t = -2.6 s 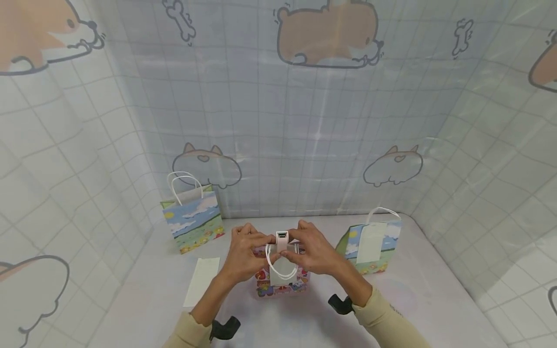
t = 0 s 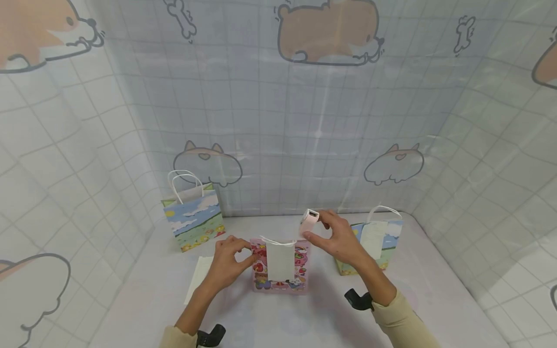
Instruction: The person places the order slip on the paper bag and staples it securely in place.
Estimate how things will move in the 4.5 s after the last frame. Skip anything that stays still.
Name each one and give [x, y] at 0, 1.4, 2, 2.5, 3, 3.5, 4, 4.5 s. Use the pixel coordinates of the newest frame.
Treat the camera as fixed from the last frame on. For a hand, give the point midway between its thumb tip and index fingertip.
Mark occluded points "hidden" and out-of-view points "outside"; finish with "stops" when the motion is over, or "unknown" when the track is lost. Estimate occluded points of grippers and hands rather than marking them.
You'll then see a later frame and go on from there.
pink patterned paper bag with slip: [280, 266] [281, 233] [285, 224] [285, 220] stops
small pink stapler: [308, 221] [291, 280] [291, 295] [291, 292] stops
left hand: [248, 256] [251, 227] [257, 219] [258, 215] [258, 215] [258, 215] [257, 215] [242, 219]
right hand: [298, 231] [283, 286] [283, 298] [284, 294] [285, 289] [286, 287] [285, 286] [277, 274]

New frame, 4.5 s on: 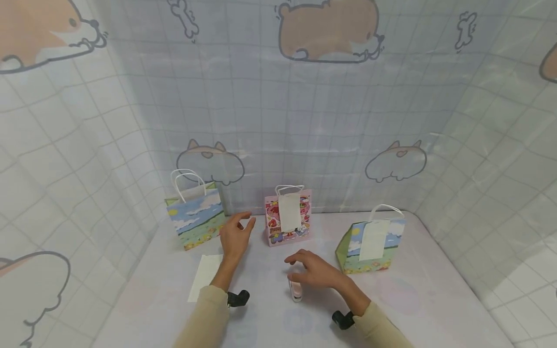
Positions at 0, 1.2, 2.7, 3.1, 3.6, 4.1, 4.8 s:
blue and green landscape paper bag: [198, 217] [198, 217] [198, 217] [196, 217] [194, 220] [193, 225] [194, 228]
left hand: [245, 217] [206, 242] [192, 266] stops
right hand: [279, 272] [232, 233] [204, 202] [200, 201] [201, 202] [203, 206] [203, 213]

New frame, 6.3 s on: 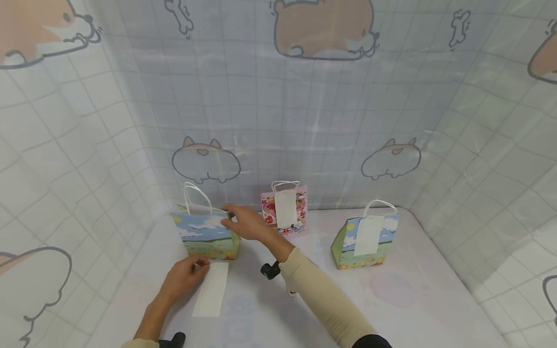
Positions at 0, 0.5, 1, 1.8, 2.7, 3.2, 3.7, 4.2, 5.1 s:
blue and green landscape paper bag: [207, 235] [219, 237] [229, 239] [241, 246] [253, 252] [256, 254] stops
white order slip: [211, 289] [218, 295] [228, 291] [245, 274] [255, 258] [256, 253] stops
left hand: [198, 268] [208, 271] [215, 269] [227, 262] [235, 252] [237, 247] [238, 244] stops
right hand: [212, 218] [226, 220] [237, 222] [251, 227] [264, 233] [266, 235] [268, 237] [266, 238] [260, 239]

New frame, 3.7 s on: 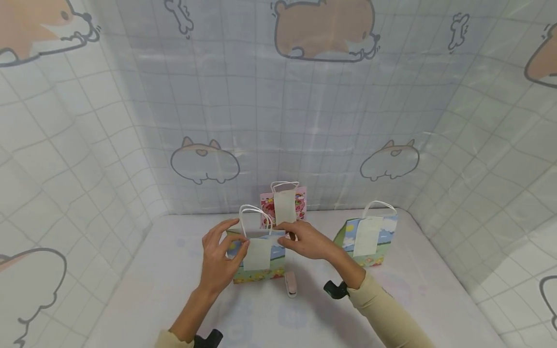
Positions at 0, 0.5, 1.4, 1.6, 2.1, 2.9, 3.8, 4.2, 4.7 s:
right hand: [268, 238] [266, 239] [260, 240] [261, 241] [261, 241] [261, 242] [261, 239] [269, 246] [277, 272]

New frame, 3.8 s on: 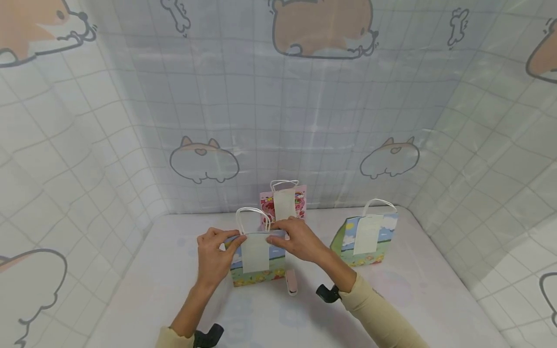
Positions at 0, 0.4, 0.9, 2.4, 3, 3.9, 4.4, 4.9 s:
small pink stapler: [292, 281] [292, 281] [292, 281] [295, 283] [296, 286] [294, 280] [296, 256] [298, 231]
right hand: [260, 238] [269, 245] [277, 271] [284, 285] [284, 289] [283, 284] [283, 259] [285, 234]

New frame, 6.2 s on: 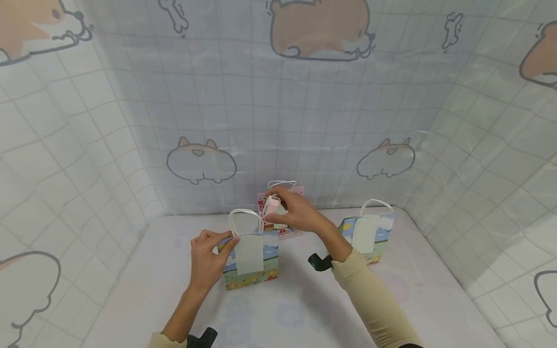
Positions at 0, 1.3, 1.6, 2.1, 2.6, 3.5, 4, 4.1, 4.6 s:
small pink stapler: [272, 207] [246, 222] [244, 224] [240, 226] [243, 230] [246, 229] stops
right hand: [258, 208] [230, 224] [229, 227] [226, 229] [228, 233] [232, 234] stops

